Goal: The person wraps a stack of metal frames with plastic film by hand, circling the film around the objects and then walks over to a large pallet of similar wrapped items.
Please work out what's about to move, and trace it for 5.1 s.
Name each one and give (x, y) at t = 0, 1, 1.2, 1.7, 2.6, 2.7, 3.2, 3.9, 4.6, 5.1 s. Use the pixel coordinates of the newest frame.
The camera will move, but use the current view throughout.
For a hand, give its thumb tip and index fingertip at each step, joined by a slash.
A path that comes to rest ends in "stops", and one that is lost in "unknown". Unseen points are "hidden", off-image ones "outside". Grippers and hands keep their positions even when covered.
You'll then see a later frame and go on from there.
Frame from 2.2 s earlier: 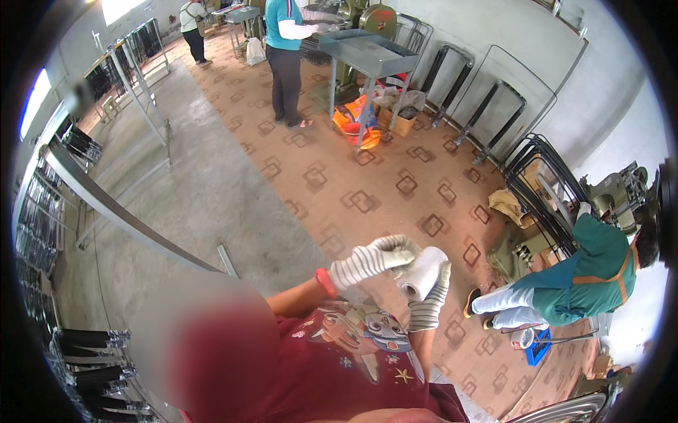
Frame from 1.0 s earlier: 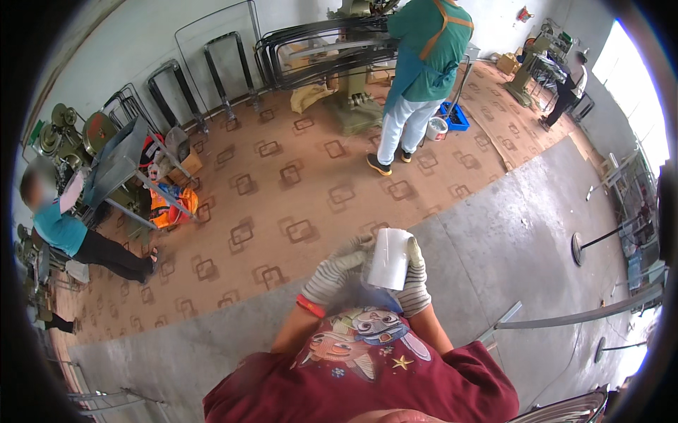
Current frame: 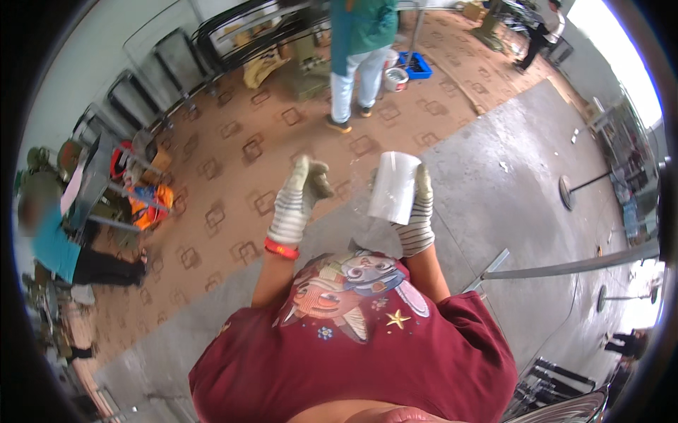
roll of clear plastic film: (394, 187) (474, 225) (483, 238) (477, 256) (468, 235) (466, 235) (518, 222) (533, 223) (547, 218) (555, 223)
left hand: (303, 161)/(325, 169) (437, 186)/(433, 197) (453, 195)/(452, 200) (462, 195)/(459, 198) (439, 204)/(444, 202) (439, 208)/(443, 207) (500, 184)/(498, 187) (526, 160)/(527, 167) (547, 170)/(545, 176) (544, 191)/(542, 198)
right hand: (428, 165)/(389, 161) (504, 217)/(478, 202) (515, 238)/(486, 217) (510, 266)/(487, 238) (499, 240)/(478, 212) (496, 240)/(476, 212) (536, 227)/(522, 201) (548, 227)/(533, 203) (561, 231)/(558, 208) (567, 241)/(566, 221)

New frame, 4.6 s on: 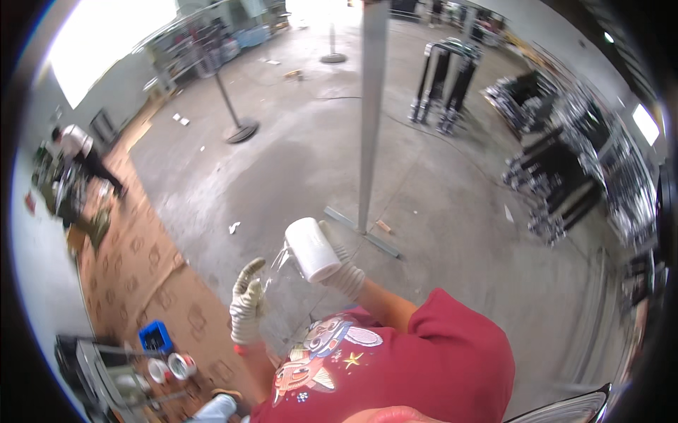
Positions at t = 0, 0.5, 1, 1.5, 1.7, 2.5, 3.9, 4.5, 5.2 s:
roll of clear plastic film: (312, 250) (318, 243) (413, 212) (464, 208) (467, 210) (497, 237) (525, 117) (517, 95) (517, 76)
left hand: (258, 283)/(260, 265) (282, 272)/(288, 262) (379, 226)/(379, 229) (458, 219)/(448, 230) (460, 221)/(451, 230) (461, 203)/(461, 207) (527, 113)/(524, 117) (520, 92)/(516, 96) (518, 74)/(516, 78)
right hand: (323, 222)/(294, 230) (338, 214)/(311, 220) (433, 194)/(410, 189) (479, 199)/(466, 191) (483, 202)/(471, 193) (516, 239)/(507, 223) (550, 123)/(542, 121) (555, 124)/(551, 123) (548, 95)/(545, 95)

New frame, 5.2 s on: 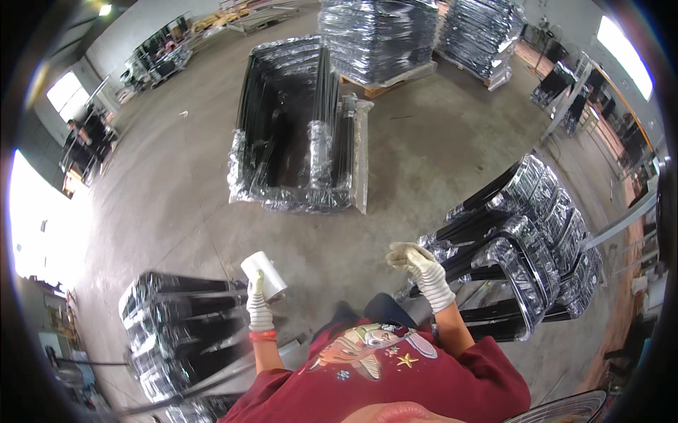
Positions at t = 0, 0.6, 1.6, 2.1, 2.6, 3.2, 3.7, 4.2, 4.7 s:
roll of clear plastic film: (264, 276) (362, 137) (415, 55) (418, 43) (391, 32) (368, 29) (369, 20) outside outside
left hand: (258, 277)/(266, 272) (361, 130)/(361, 138) (414, 50)/(414, 57) (417, 38)/(417, 45) (388, 27)/(390, 34) (364, 25)/(366, 32) (365, 15)/(368, 22) outside outside
right hand: (409, 251)/(395, 249) (445, 126)/(437, 126) (474, 69)/(469, 71) (463, 37)/(458, 39) (403, 13)/(401, 12) outside outside outside outside

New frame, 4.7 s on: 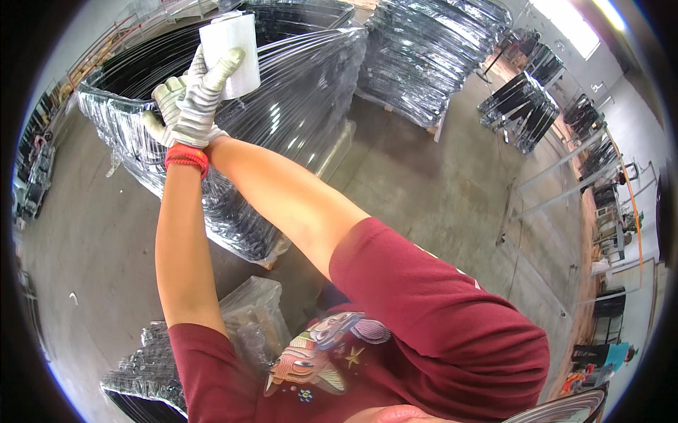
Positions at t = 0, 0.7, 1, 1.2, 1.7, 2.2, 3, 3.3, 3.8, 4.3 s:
roll of clear plastic film: (230, 56) (259, 65) (272, 66) (245, 52) (230, 48) (229, 49) (236, 46) (236, 47) (246, 43) (237, 51)
left hand: (229, 48)/(205, 31) (276, 92)/(240, 52) (285, 101)/(254, 49) (267, 72)/(230, 31) (259, 83)/(208, 47) (265, 73)/(218, 33) (269, 73)/(227, 35) (266, 73)/(220, 34) (280, 75)/(222, 31) (263, 90)/(215, 58)
right hand: (149, 118)/(165, 87) (158, 113)/(172, 92) (154, 115)/(165, 97) (147, 117)/(156, 98) (155, 116)/(163, 97) (156, 107)/(161, 90) (162, 100)/(168, 85) (162, 103)/(163, 89) (152, 119)/(165, 87) (158, 114)/(165, 76)

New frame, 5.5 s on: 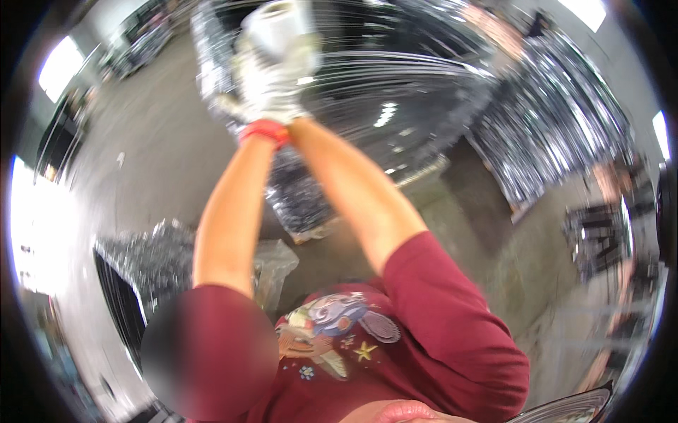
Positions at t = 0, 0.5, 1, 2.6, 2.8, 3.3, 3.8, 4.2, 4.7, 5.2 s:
roll of clear plastic film: (280, 32) (322, 127) (429, 281) outside outside outside hidden hidden hidden hidden
left hand: (297, 77)/(274, 40) (321, 126)/(311, 110) (428, 291)/(436, 262) outside outside outside unknown
right hand: (226, 101)/(243, 43) (421, 153)/(435, 138) (457, 279)/(447, 268) outside outside unknown

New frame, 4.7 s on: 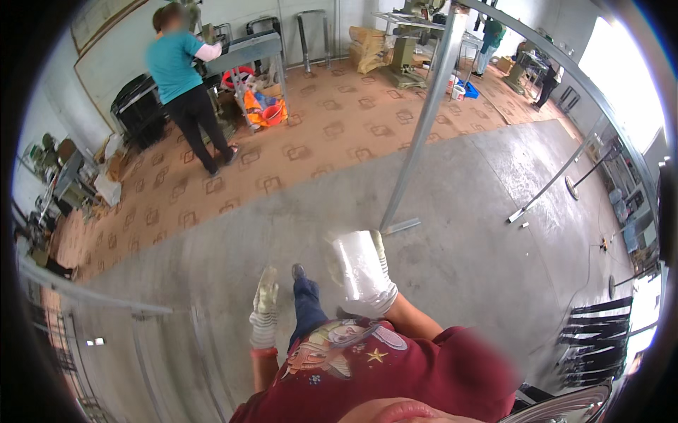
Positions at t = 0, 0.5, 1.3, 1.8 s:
roll of clear plastic film: (359, 266) (367, 133) (408, 57) (457, 43)
left hand: (256, 293)/(264, 273) (275, 111)/(291, 123) (367, 56)/(372, 57) (450, 43)/(455, 42)
right hand: (386, 230)/(338, 235) (381, 120)/(351, 111) (418, 55)/(402, 49) (465, 42)/(465, 46)

